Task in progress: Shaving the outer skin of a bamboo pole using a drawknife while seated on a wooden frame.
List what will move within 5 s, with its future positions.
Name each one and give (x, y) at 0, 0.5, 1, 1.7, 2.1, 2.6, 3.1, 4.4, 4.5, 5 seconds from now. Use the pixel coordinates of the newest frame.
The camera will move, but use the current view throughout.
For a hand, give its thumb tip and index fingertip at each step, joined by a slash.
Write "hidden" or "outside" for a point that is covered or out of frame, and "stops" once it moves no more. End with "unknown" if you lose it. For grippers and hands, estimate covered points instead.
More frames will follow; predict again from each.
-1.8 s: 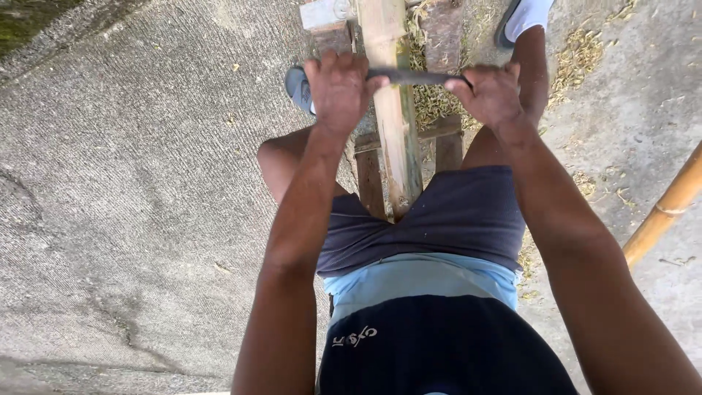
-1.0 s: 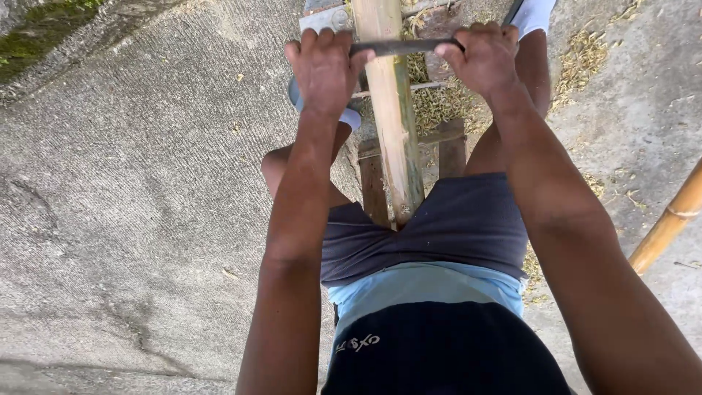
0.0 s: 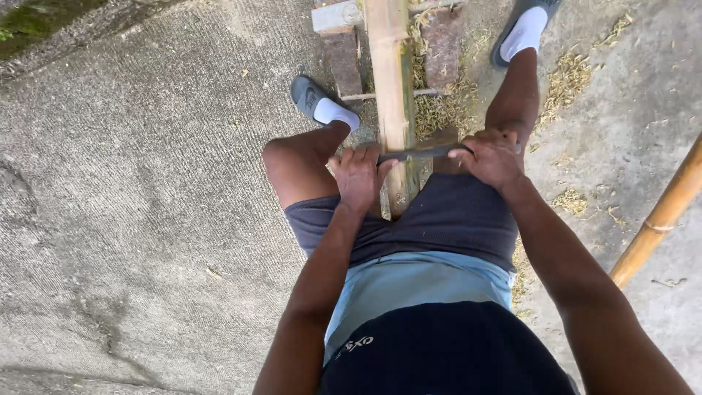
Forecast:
dark metal drawknife: (424, 153) (403, 25) (427, 137) (409, 23) (418, 92) (430, 168) (408, 24) (419, 128) (418, 89) (411, 57)
left hand: (394, 161)/(374, 156) (374, 32)/(347, 30) (397, 143)/(379, 136) (380, 29)/(356, 24) (389, 99)/(367, 96) (400, 179)/(382, 167) (374, 25)/(352, 14) (390, 136)/(370, 131) (388, 95)/(367, 96) (382, 65)/(357, 62)
right hand: (449, 153)/(464, 148) (437, 31)/(456, 28) (455, 142)/(474, 141) (445, 33)/(469, 36) (447, 95)/(469, 98) (460, 172)/(476, 164) (437, 36)/(455, 39) (448, 130)/(466, 130) (446, 93)/(465, 99) (441, 60)/(466, 63)

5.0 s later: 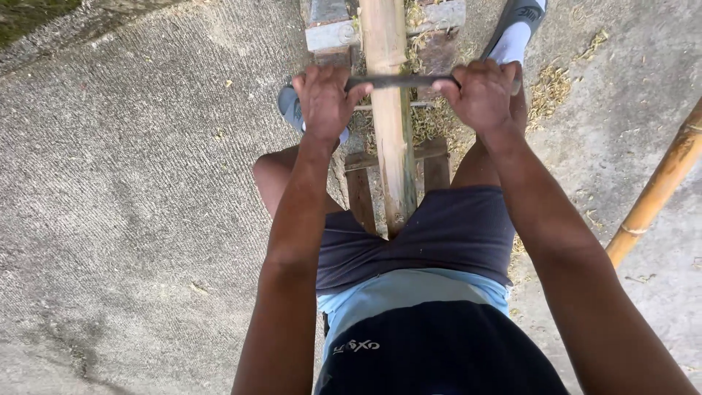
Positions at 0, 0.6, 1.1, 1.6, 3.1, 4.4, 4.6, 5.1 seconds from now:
dark metal drawknife: (404, 81) (411, 98) (401, 49) (402, 49) (406, 59) (397, 55) (400, 75) (394, 50)
left hand: (375, 89)/(349, 84) (380, 98)/(360, 85) (375, 45)/(351, 30) (374, 43)/(352, 34) (377, 49)/(366, 36) (368, 38)/(361, 21) (369, 63)/(360, 20) (364, 41)/(346, 20)
right hand: (434, 85)/(456, 88) (439, 108)/(456, 109) (430, 73)/(438, 80) (429, 68)/(446, 81) (434, 88)/(454, 100) (427, 97)/(447, 111) (427, 103)/(444, 113) (429, 86)/(448, 100)

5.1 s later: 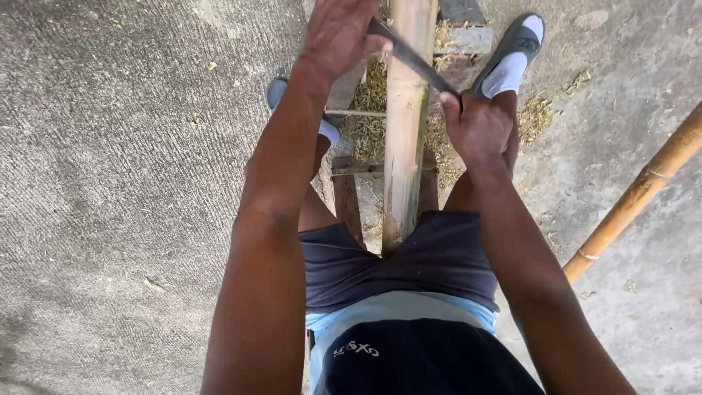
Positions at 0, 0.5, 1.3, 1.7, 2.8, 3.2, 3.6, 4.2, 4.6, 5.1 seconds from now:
dark metal drawknife: (417, 64) (422, 86) (410, 66) (413, 68) (404, 111) (404, 197) (400, 107) (402, 170) (401, 135) (408, 119)
left hand: (390, 49)/(374, 25) (399, 71)/(387, 38) (397, 45)/(381, 20) (400, 53)/(390, 15) (379, 116)/(353, 107) (380, 213)/(358, 212) (374, 110)/(350, 108) (375, 177)/(354, 176) (374, 143)/(352, 144) (386, 119)/(366, 111)
right hand: (446, 104)/(460, 120) (442, 119)/(455, 133) (424, 97)/(432, 111) (424, 102)/(431, 113) (423, 121)/(436, 124) (428, 194)/(434, 184) (423, 114)/(433, 112) (424, 171)/(435, 168) (425, 138)/(439, 138) (425, 126)/(436, 129)

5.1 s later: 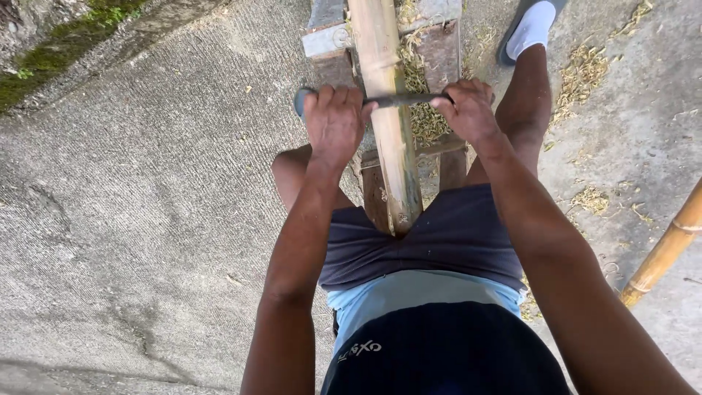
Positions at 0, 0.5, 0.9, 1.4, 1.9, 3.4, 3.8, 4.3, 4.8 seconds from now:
dark metal drawknife: (405, 99) (410, 153) (395, 60) (420, 187) (401, 55) (411, 150) (434, 241) (416, 165) (415, 153)
left hand: (376, 104)/(355, 100) (378, 171)/(361, 171) (363, 66)/(338, 60) (390, 206)/(372, 205) (371, 54)/(347, 50) (377, 158)/(359, 146) (403, 240)/(389, 229) (400, 165)/(375, 141) (397, 154)/(377, 133)
right hand: (429, 101)/(445, 102) (437, 146)/(448, 138) (426, 58)/(447, 56) (452, 178)/(465, 166) (431, 60)/(447, 60) (449, 152)/(480, 149) (466, 254)/(495, 251) (439, 185)/(461, 173) (437, 172)/(468, 166)

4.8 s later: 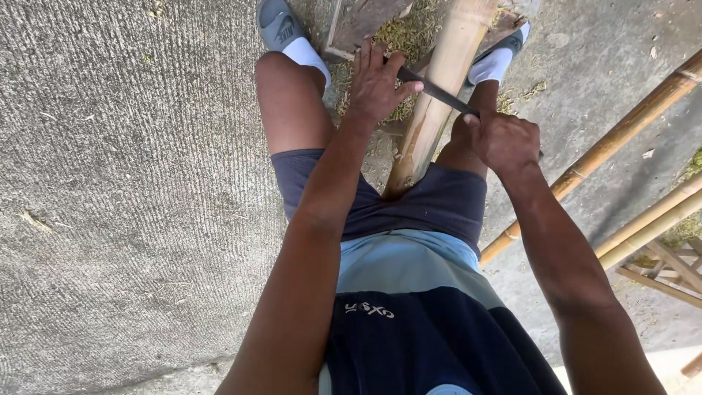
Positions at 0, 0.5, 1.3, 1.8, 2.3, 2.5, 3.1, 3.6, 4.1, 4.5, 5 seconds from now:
dark metal drawknife: (443, 95) (431, 127) (452, 89) (430, 124) (409, 181) (415, 165) (420, 141) (413, 168) (430, 114) (417, 194) (447, 127)
left hand: (423, 90)/(402, 63) (410, 118)/(387, 88) (429, 81)/(406, 44) (405, 114)/(380, 79) (388, 171)/(363, 152) (392, 159)/(367, 141) (394, 127)/(368, 97) (389, 154)/(364, 122) (399, 95)/(382, 73) (388, 185)/(376, 169) (420, 124)/(396, 114)
right hand: (467, 118)/(484, 125) (455, 148)/(472, 153) (478, 112)/(486, 107) (454, 145)/(472, 148) (434, 202)/(448, 208) (434, 195)/(449, 195) (441, 167)/(455, 172) (436, 194)/(447, 195) (455, 136)/(468, 137) (441, 214)/(450, 215) (471, 144)/(477, 148)

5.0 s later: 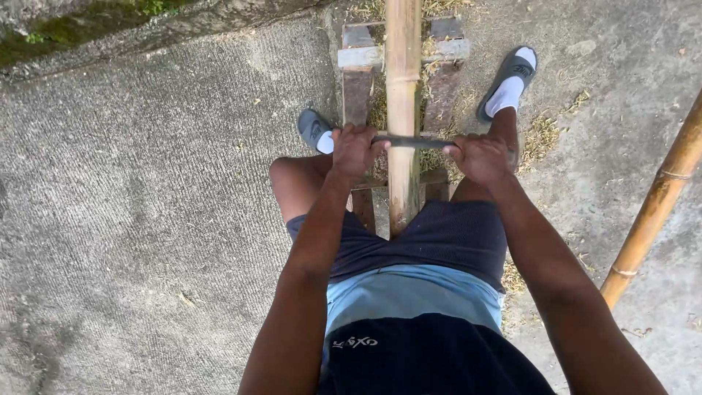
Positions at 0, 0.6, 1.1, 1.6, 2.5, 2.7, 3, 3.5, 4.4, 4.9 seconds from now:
dark metal drawknife: (418, 143) (416, 140) (420, 191) (427, 152) (427, 221) (425, 231) (426, 221) (422, 131) (418, 102) (415, 145)
left hand: (391, 147)/(374, 146) (389, 144)/(372, 140) (392, 195)/(376, 189) (401, 156)/(386, 148) (401, 228)/(384, 221) (400, 237)/(386, 221) (403, 229)/(388, 217) (398, 133)/(381, 127) (405, 97)/(392, 86) (403, 142)/(391, 134)
right hand: (443, 150)/(458, 153) (441, 144)/(455, 147) (445, 198)/(458, 198) (449, 159)/(463, 162) (452, 229)/(458, 219) (451, 234)/(458, 221) (450, 230)/(459, 218) (434, 137)/(442, 144) (424, 110)/(432, 120) (421, 149)/(431, 158)

